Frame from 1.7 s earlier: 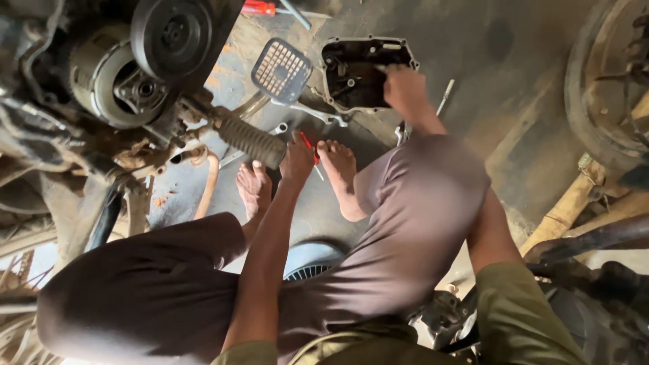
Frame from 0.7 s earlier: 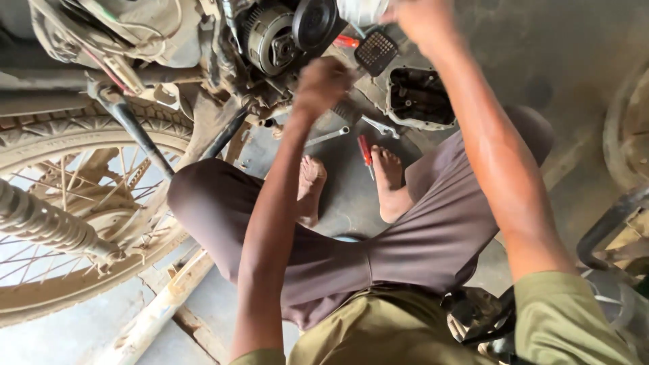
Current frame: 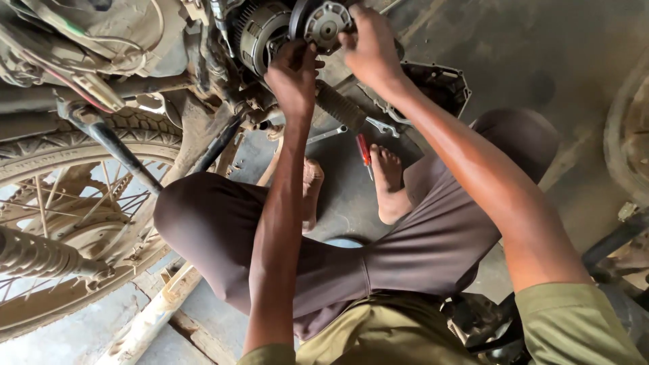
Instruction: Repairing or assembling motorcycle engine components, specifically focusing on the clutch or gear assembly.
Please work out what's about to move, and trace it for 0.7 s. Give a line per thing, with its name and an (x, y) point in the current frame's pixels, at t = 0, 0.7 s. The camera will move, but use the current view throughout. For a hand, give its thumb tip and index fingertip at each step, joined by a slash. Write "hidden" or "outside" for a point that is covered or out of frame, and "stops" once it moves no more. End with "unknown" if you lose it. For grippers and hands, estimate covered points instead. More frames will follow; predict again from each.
right hand: (345, 32)/(349, 27) (321, 44)/(325, 22)

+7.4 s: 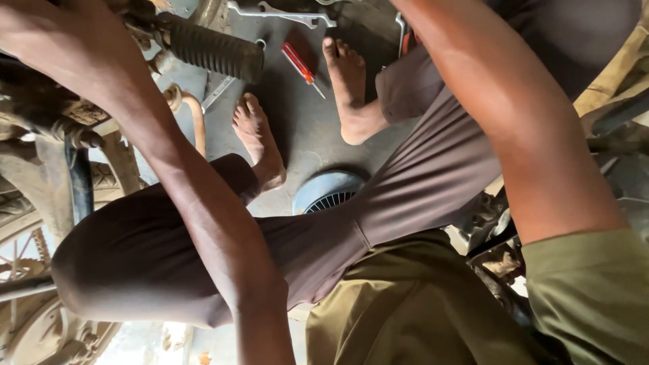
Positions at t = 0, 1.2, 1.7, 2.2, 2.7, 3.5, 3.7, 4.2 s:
left hand: outside outside outside (69, 18)/outside (110, 49)/(70, 33) (111, 49)/(81, 39) (111, 49)/(80, 39) (101, 50)/(73, 40)

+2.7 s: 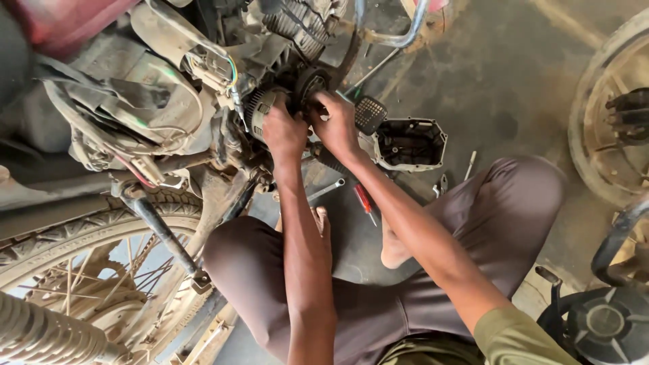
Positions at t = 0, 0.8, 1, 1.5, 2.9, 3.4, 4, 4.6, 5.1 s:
round silver cover plate: (314, 86) (314, 87) (314, 89) (314, 87) (313, 91) (311, 91) (307, 97) stops
long orange-red screwdriver: (338, 92) (338, 92) (338, 92) (338, 92) (338, 92) (338, 92) (338, 92) (338, 92) (333, 112)
left hand: (300, 112)/(289, 100) (301, 112)/(291, 103) (301, 112)/(291, 103) (299, 110)/(290, 102) (298, 114)/(288, 106) (296, 112)/(286, 106) (294, 110)/(284, 99) (294, 108)/(278, 89) (306, 101)/(294, 79)
right hand: (311, 109)/(311, 98) (310, 110)/(313, 90) (312, 111)/(312, 91) (310, 108)/(307, 97) (305, 113)/(311, 99) (302, 109)/(304, 102) (300, 107)/(303, 106) (381, 72)/(374, 70) (326, 105)/(328, 98)

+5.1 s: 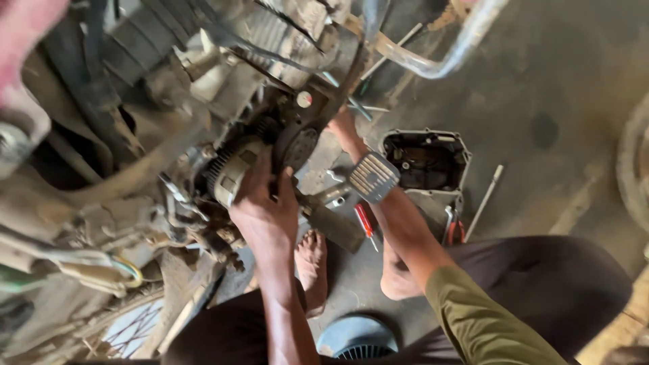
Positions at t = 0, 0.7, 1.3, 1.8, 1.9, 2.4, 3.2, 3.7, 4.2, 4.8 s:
long orange-red screwdriver: (335, 109) (378, 136) (350, 363) (350, 359) (348, 361) (359, 299) (351, 305) (356, 286) (331, 364) outside
left hand: (283, 170)/(263, 145) (263, 180)/(242, 155) (280, 179)/(296, 178) (288, 182)/(297, 174) (289, 181)/(298, 174) (285, 184)/(292, 173) (311, 194)/(320, 185) (315, 186)/(315, 184) (323, 192)/(325, 185) (318, 186)/(318, 183)
right hand: (324, 109)/(328, 98) (396, 138)/(385, 131) (369, 284)/(364, 261) (364, 284)/(361, 261) (364, 283)/(361, 261) (385, 240)/(367, 235) (372, 251)/(359, 242) (388, 231)/(364, 238) (362, 287)/(359, 264) (367, 296)/(375, 270)

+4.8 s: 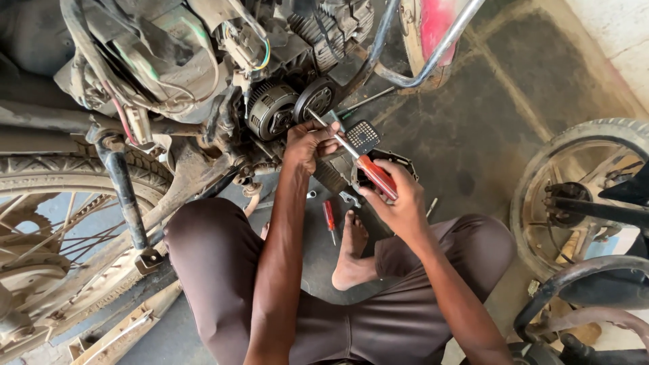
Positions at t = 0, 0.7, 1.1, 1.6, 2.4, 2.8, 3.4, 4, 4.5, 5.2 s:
long orange-red screwdriver: (366, 165) (367, 166) (368, 165) (380, 167) (566, 172) (564, 174) (558, 171) (548, 172) stops
left hand: (335, 126)/(332, 128) (335, 122)/(336, 121) (340, 129)/(338, 129) (316, 119)/(322, 137) (366, 186)/(371, 185) (362, 190)/(362, 191) (360, 193)/(357, 194) (367, 186)/(370, 183) (361, 192)/(361, 193) (370, 193)/(373, 190)
right hand: (366, 185)/(378, 162) (388, 170)/(378, 168) (366, 182)/(382, 157) (383, 177)/(392, 162) (575, 188)/(567, 175) (572, 188)/(563, 177) (570, 185)/(556, 175) (567, 187)/(545, 175) stops

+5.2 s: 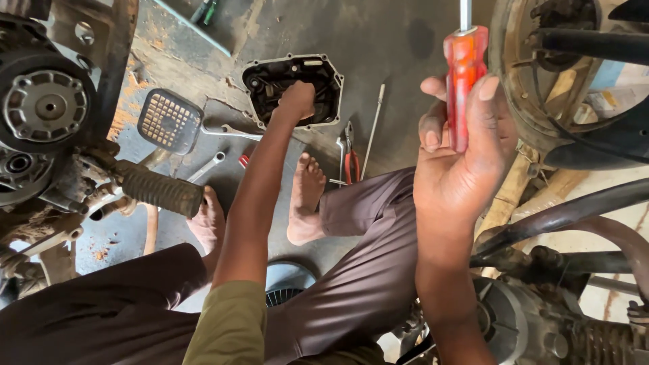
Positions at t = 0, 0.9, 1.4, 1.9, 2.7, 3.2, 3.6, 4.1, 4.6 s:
long orange-red screwdriver: (465, 59) (483, 57) (481, 61) (479, 67) (477, 67) (472, 71) (474, 60) (345, 65) (194, 184)
left hand: (307, 107)/(310, 101) (307, 81)/(309, 82) (305, 96)/(305, 96) (303, 89)/(304, 92) (309, 94)/(306, 89) (308, 103)/(306, 101) (311, 86)/(309, 90) (263, 83)/(273, 75) (24, 107)/(10, 56)
right hand: (497, 87)/(468, 58) (518, 83)/(483, 56) (518, 89)/(472, 72) (514, 91)/(469, 77) (516, 90)/(469, 74) (513, 90)/(464, 79) (514, 77)/(474, 57) (374, 85)/(352, 52) (210, 190)/(194, 160)

